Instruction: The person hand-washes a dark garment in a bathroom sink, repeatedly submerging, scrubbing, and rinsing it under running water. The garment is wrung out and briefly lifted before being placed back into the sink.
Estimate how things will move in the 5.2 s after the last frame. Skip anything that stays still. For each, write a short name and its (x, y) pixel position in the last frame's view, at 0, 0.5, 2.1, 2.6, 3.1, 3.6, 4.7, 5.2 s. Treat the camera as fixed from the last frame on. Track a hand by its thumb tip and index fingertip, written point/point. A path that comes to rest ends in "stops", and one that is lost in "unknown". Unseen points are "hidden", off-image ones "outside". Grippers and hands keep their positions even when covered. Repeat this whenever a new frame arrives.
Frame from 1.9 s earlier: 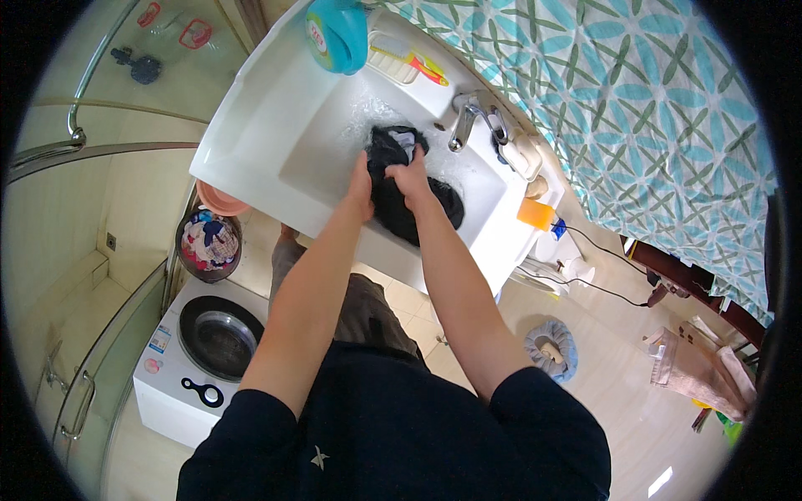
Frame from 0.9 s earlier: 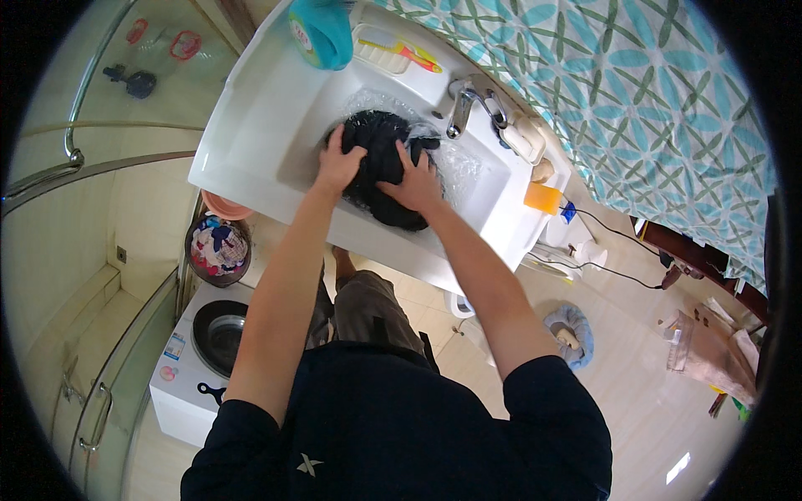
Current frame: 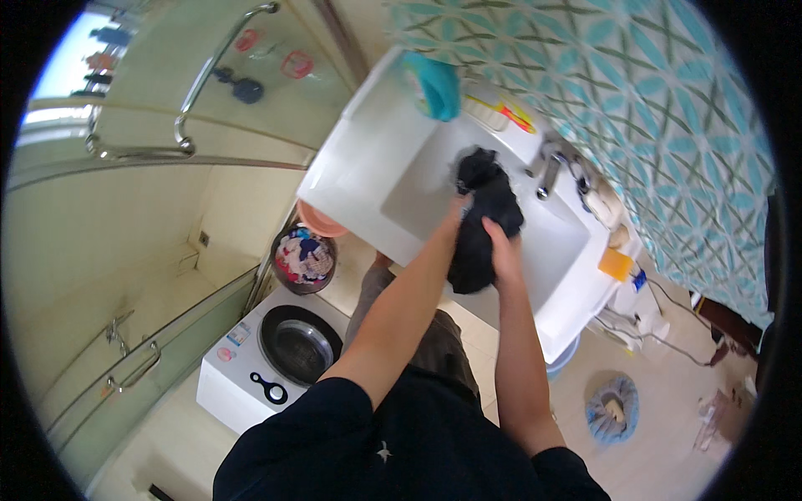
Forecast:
black garment: (485, 219) (492, 221) (495, 216) (484, 208) (490, 201) (483, 219) (491, 196) (481, 214)
left hand: (465, 187)/(470, 189) (456, 171)/(439, 174) (456, 155)/(462, 161) (487, 229)/(496, 197) (510, 171)/(491, 161) (467, 212)/(472, 190) (449, 143)/(459, 142) (478, 226)/(487, 192)
right hand: (490, 221)/(492, 210) (545, 259)/(541, 247) (542, 244)/(540, 230) (491, 245)/(510, 223) (510, 201)/(518, 201) (502, 255)/(525, 229) (546, 214)/(536, 207) (483, 248)/(509, 218)

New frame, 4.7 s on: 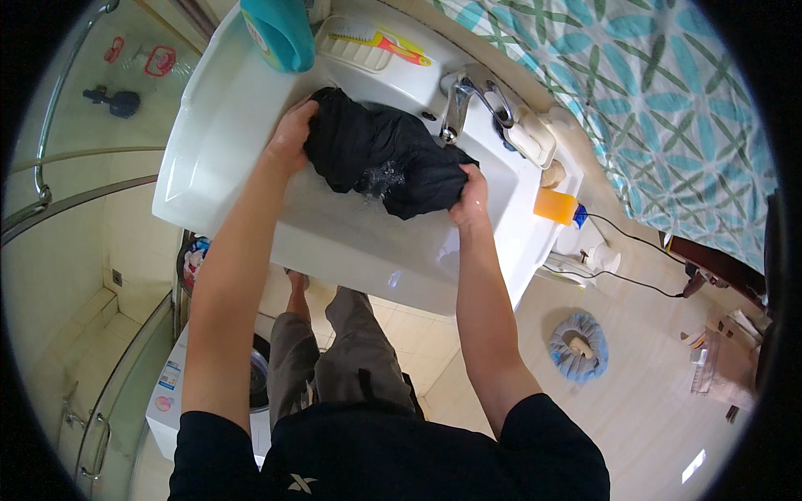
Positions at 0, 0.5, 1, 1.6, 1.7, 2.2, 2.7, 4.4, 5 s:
black garment: (386, 153) (379, 177) (382, 152) (380, 169) (376, 165) (400, 182) (416, 188) (379, 176) (393, 158)
left hand: (321, 101)/(336, 97) (377, 193)/(380, 150) (392, 152)/(383, 136) (357, 138)/(322, 133) (353, 149)/(321, 140) (384, 139)/(391, 123) (347, 179)/(355, 126) (369, 209)/(374, 163) (381, 154)/(375, 142)
right hand: (459, 162)/(445, 156) (389, 216)/(414, 176) (403, 157)/(420, 142) (437, 170)/(450, 155) (417, 167)/(426, 131) (470, 218)/(472, 211) (513, 201)/(520, 196) (394, 217)/(413, 181) (401, 158)/(418, 143)

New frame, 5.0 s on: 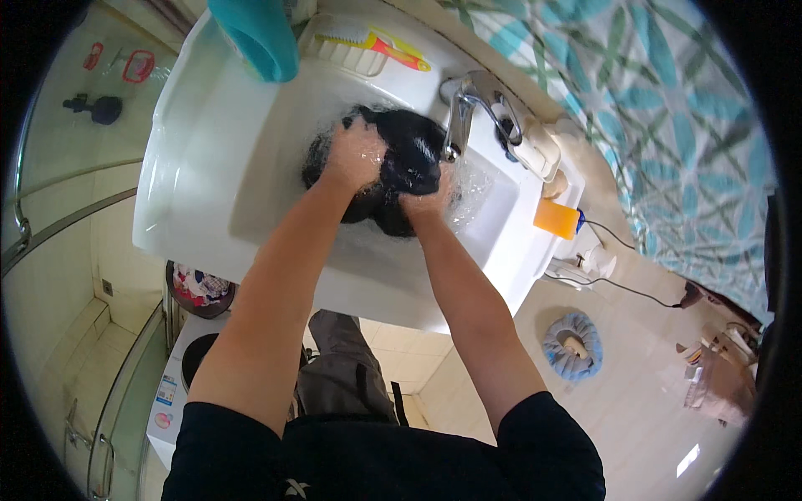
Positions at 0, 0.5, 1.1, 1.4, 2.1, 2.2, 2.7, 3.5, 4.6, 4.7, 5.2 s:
black garment: (386, 165) (423, 194) (375, 177) (373, 170) (384, 189) (384, 185) (376, 167) (415, 215) outside hidden (382, 210)
left hand: (373, 162)/(367, 148) (360, 162)/(343, 166) (377, 193)/(373, 159) (383, 149)/(374, 135) (316, 181)/(319, 145) (322, 193)/(330, 155) (380, 175)/(372, 153) (338, 142)/(294, 165) unknown
right hand: (395, 166)/(412, 148) (504, 230)/(509, 200) (391, 210)/(400, 156) (397, 168)/(412, 152) (484, 241)/(495, 204) (451, 228)/(458, 203) (381, 191)/(398, 154) (478, 253)/(497, 231) (729, 368)/(749, 345) unknown

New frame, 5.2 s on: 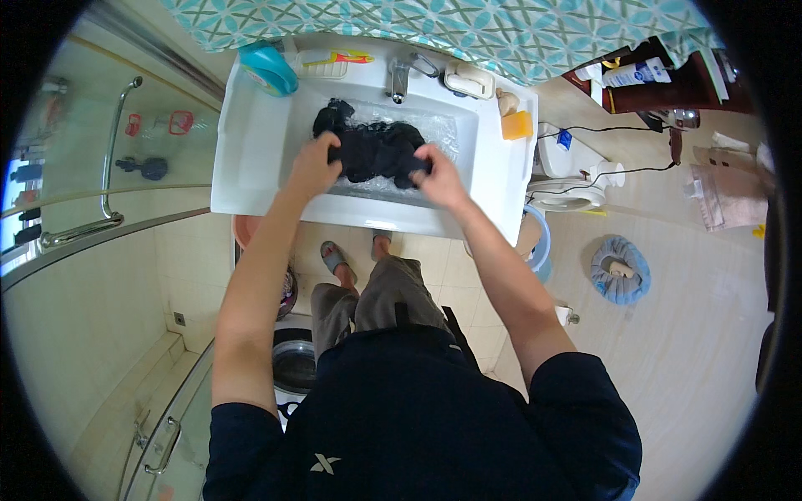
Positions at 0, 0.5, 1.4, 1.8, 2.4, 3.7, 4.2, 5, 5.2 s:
black garment: (373, 149) (377, 154) (393, 142) (374, 144) (379, 141) (382, 144) (378, 133) (384, 144) (375, 151)
left hand: (338, 155)/(337, 145) (383, 165)/(375, 134) (356, 120)/(355, 118) (348, 144)/(339, 122) (378, 138)/(365, 126) (387, 157)/(371, 137) (371, 106)/(359, 113) (352, 151)/(354, 116) (378, 158)/(370, 128)
right hand: (413, 175)/(415, 159) (392, 179)/(388, 134) (436, 149)/(440, 139) (400, 166)/(411, 135) (385, 149)/(397, 137) (398, 170)/(402, 139) (401, 120)/(404, 123) (438, 146)/(434, 123) (395, 166)/(403, 130)

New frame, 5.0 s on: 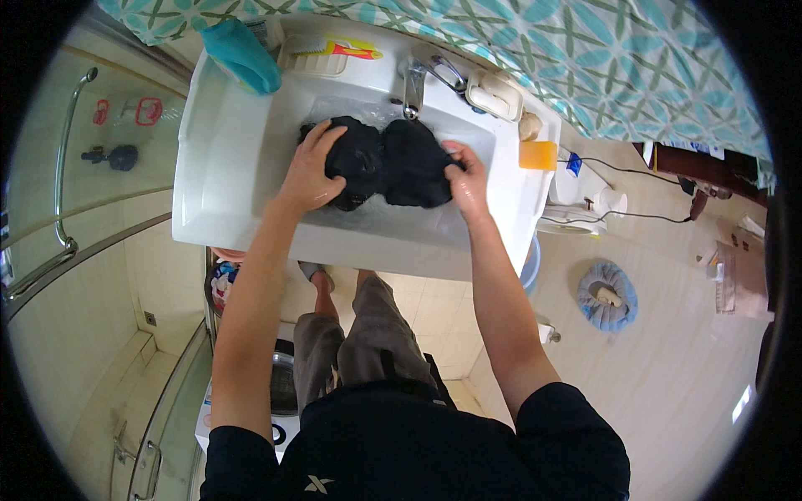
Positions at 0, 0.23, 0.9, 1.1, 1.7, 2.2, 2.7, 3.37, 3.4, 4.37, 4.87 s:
black garment: (382, 163) (368, 165) (372, 158) (383, 159) (373, 154) (386, 159) (390, 167) (381, 165) (381, 165) (413, 192) (700, 254)
left hand: (343, 171)/(349, 126) (372, 175)/(364, 138) (380, 135)/(368, 120) (338, 139)/(332, 114) (319, 203)/(308, 187) (368, 202)/(360, 183) (367, 196)/(367, 169) (328, 197)/(329, 189) (327, 197)/(328, 189) (335, 153)/(338, 141) unknown
right hand: (446, 170)/(443, 141) (390, 184)/(403, 141) (403, 141)/(411, 135) (445, 147)/(446, 142) (375, 160)/(373, 155) (451, 162)/(428, 158) (443, 190)/(417, 188) (405, 188)/(420, 174) (402, 185)/(416, 171) (502, 227)/(504, 216) unknown

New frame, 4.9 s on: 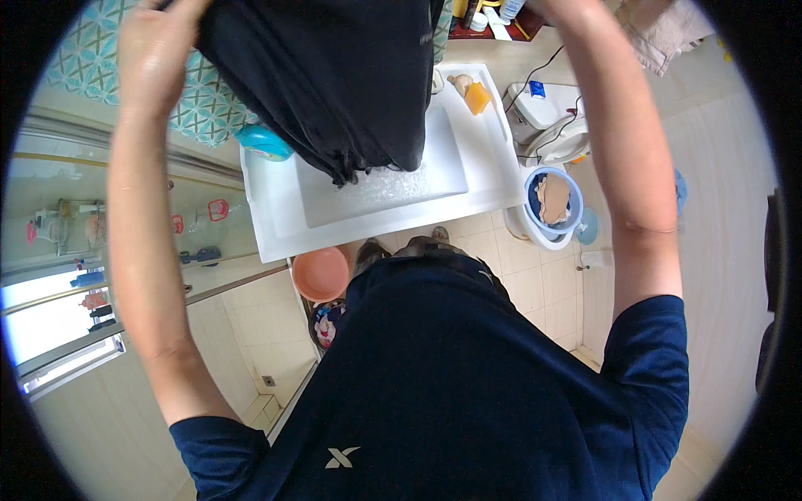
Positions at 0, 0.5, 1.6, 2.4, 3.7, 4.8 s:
black garment: (336, 78) (357, 123) (323, 104) (342, 159) (364, 176) (389, 166)
left hand: outside (274, 125)/(268, 117) outside (336, 202)/(386, 194) (396, 179)/(373, 209) (417, 168)/(402, 163)
right hand: outside (413, 60)/(401, 46) outside (318, 142)/(314, 142) (411, 167)/(403, 162) (441, 166)/(448, 158)

